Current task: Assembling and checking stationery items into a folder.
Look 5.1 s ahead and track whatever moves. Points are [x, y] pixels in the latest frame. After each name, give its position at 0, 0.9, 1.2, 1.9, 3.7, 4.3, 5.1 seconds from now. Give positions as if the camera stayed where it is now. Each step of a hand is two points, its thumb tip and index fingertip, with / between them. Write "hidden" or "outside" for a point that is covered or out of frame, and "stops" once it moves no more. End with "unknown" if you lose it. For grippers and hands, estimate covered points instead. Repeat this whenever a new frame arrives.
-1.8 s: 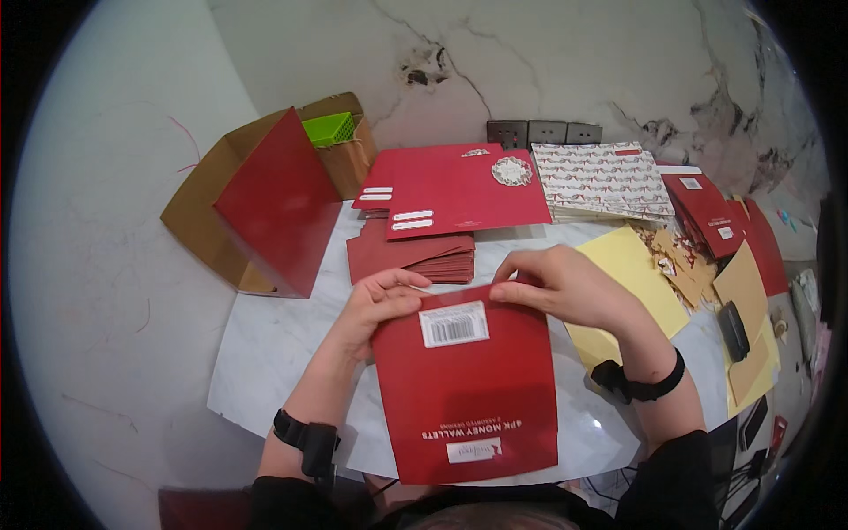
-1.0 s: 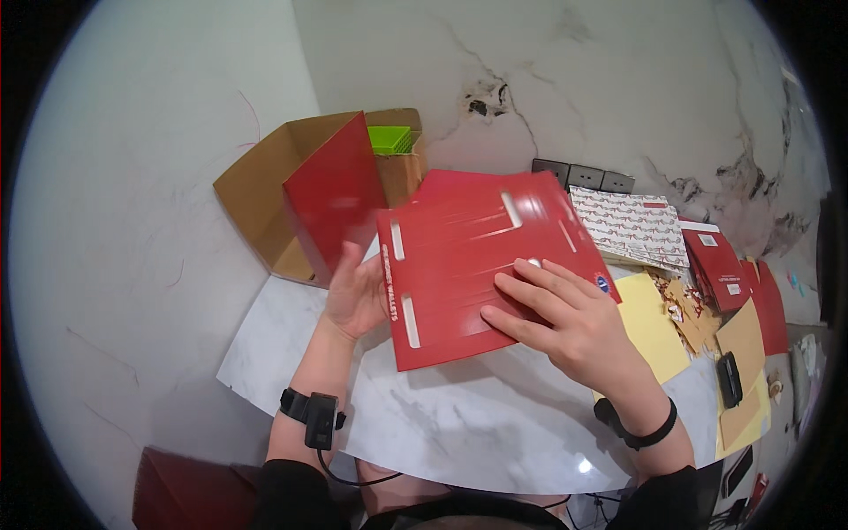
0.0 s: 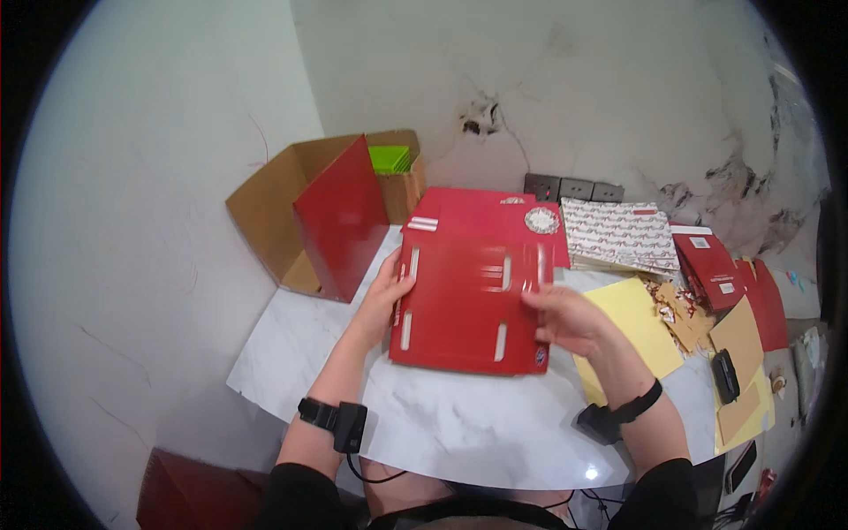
red money wallet packaging folder: [470, 305] [455, 386] [458, 394] [473, 377] [470, 377] [472, 382] [480, 367]
left hand: [411, 274]/[410, 250] [444, 394]/[435, 334] [451, 405]/[434, 351] [469, 380]/[451, 354] [433, 373]/[422, 369] [436, 386]/[420, 383] [444, 362]/[447, 351]
right hand: [525, 293]/[512, 290] [472, 361]/[463, 355] [474, 374]/[464, 359] [491, 352]/[488, 335] [470, 375]/[470, 364] [470, 374]/[474, 370] [503, 369]/[481, 347]

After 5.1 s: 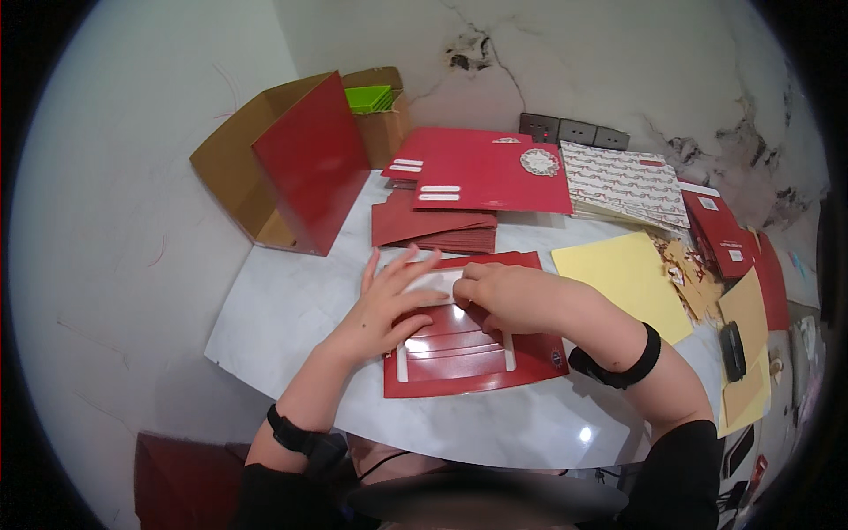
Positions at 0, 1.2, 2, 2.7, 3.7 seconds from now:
left hand: [429, 319]/[432, 307] [464, 295]/[472, 290] [462, 318]/[477, 299] [463, 314]/[476, 305] [464, 316]/[472, 308]
right hand: [495, 328]/[471, 303] [497, 364]/[477, 305] [449, 403]/[415, 372] [375, 405]/[363, 397] [384, 407]/[344, 392]

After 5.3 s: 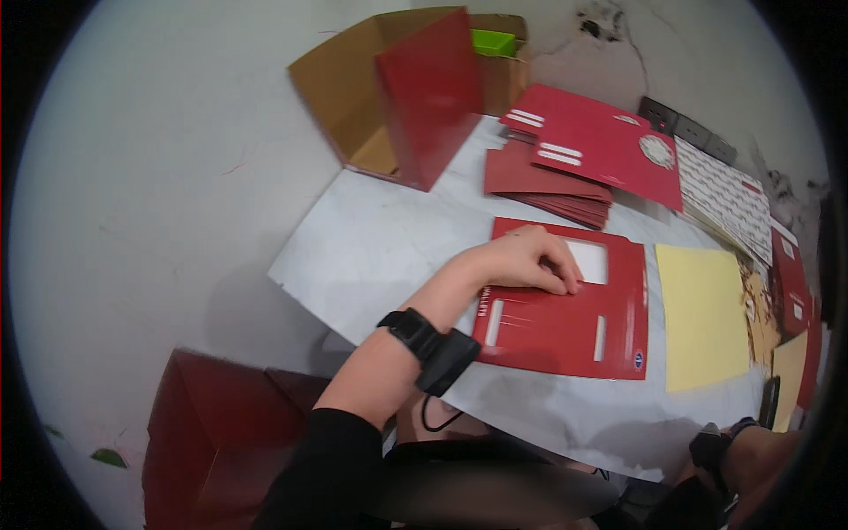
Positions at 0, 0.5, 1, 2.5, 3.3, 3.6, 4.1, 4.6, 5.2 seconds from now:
red money wallet packaging folder: [559, 302] [572, 302] [584, 299] [579, 298] [605, 308] [611, 351] [589, 357] [591, 293] [594, 284]
left hand: [560, 295]/[571, 294] [568, 295]/[579, 293] [581, 288]/[597, 286] [572, 263]/[591, 248] [574, 243]/[585, 183] [580, 282]/[596, 213] [577, 290]/[600, 241] [550, 239]/[553, 229] [570, 226]/[577, 227]

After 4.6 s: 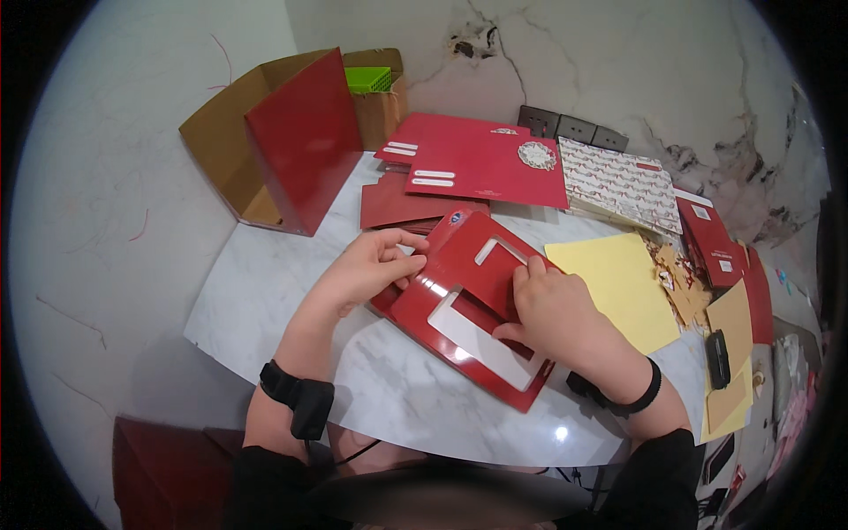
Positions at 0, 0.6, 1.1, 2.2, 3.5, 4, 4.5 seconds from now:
red money wallet packaging folder: [474, 305] [474, 296] [470, 299] [459, 304] [470, 333] [465, 334] [461, 334]
left hand: [421, 263]/[425, 253] [435, 247]/[447, 246] [450, 265]/[454, 256] [444, 275]/[440, 245] [461, 339]/[465, 305] [451, 345]/[462, 311] [448, 341]/[461, 310]
right hand: [502, 333]/[531, 287] [513, 303]/[500, 268] [491, 307]/[484, 249] [497, 327]/[496, 281] [511, 343]/[499, 315] [500, 334]/[490, 305] [502, 333]/[483, 301]

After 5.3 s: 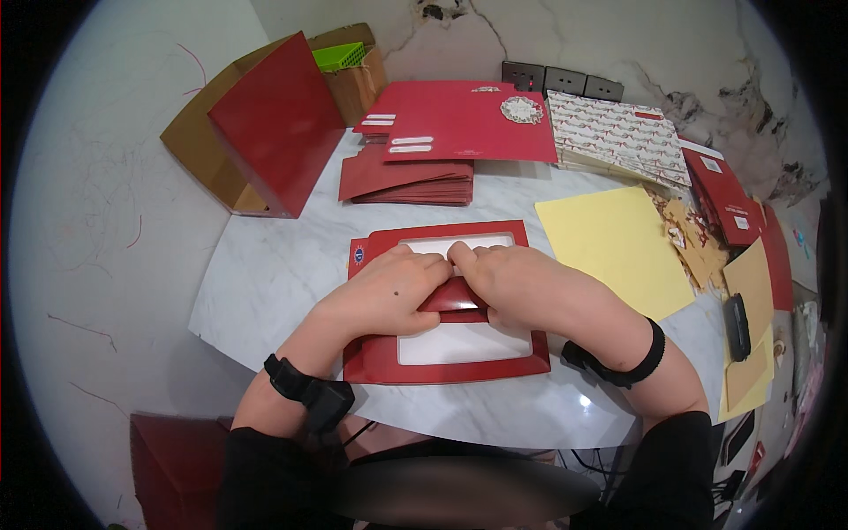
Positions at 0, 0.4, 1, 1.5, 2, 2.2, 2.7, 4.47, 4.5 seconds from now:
red money wallet packaging folder: [444, 303] [448, 304] [447, 301] [450, 298] [446, 298] [443, 299] [445, 299] [443, 286] [438, 286]
left hand: [433, 315]/[442, 280] [438, 310]/[447, 277] [425, 310]/[424, 293] [424, 311]/[427, 297] [442, 323]/[462, 297] [440, 322]/[458, 306] [444, 316]/[474, 280] [359, 205]/[392, 196] [365, 211]/[396, 198]
right hand: [493, 300]/[472, 266] [493, 303]/[470, 267] [503, 304]/[479, 283] [518, 313]/[490, 297] [516, 312]/[496, 293] [517, 300]/[494, 285] [501, 312]/[510, 297] [487, 247]/[475, 232] [486, 242]/[476, 227]

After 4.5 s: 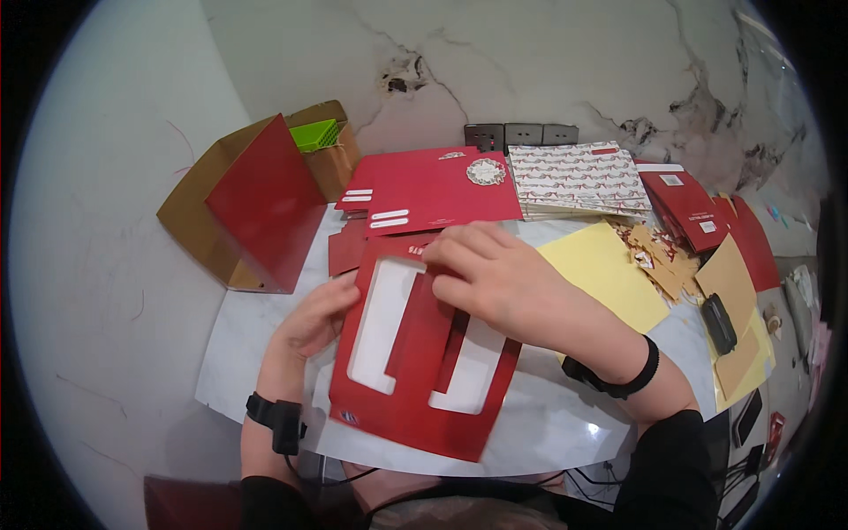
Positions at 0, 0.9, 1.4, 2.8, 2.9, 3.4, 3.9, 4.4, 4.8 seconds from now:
red money wallet packaging folder: [427, 347] [448, 314] [448, 343] [449, 345] [448, 346] [445, 347] stops
red card with white wreath: [443, 192] [443, 192] [443, 192] [443, 192] [443, 192] [443, 192] [438, 194] [428, 174] [425, 183]
left hand: [355, 288]/[381, 272] [333, 277]/[339, 225] [404, 362]/[424, 323] [426, 352]/[434, 310] [429, 352]/[435, 310] [430, 352]/[437, 312] [418, 341]/[423, 295] [352, 264]/[346, 245] [339, 255]/[333, 233]
right hand: [463, 306]/[453, 295] [488, 317]/[466, 298] [473, 335]/[451, 313] [465, 347]/[455, 328] [467, 368]/[454, 336] [476, 404]/[450, 336] [510, 220]/[498, 200] [518, 166]/[510, 154] [510, 174]/[514, 173]

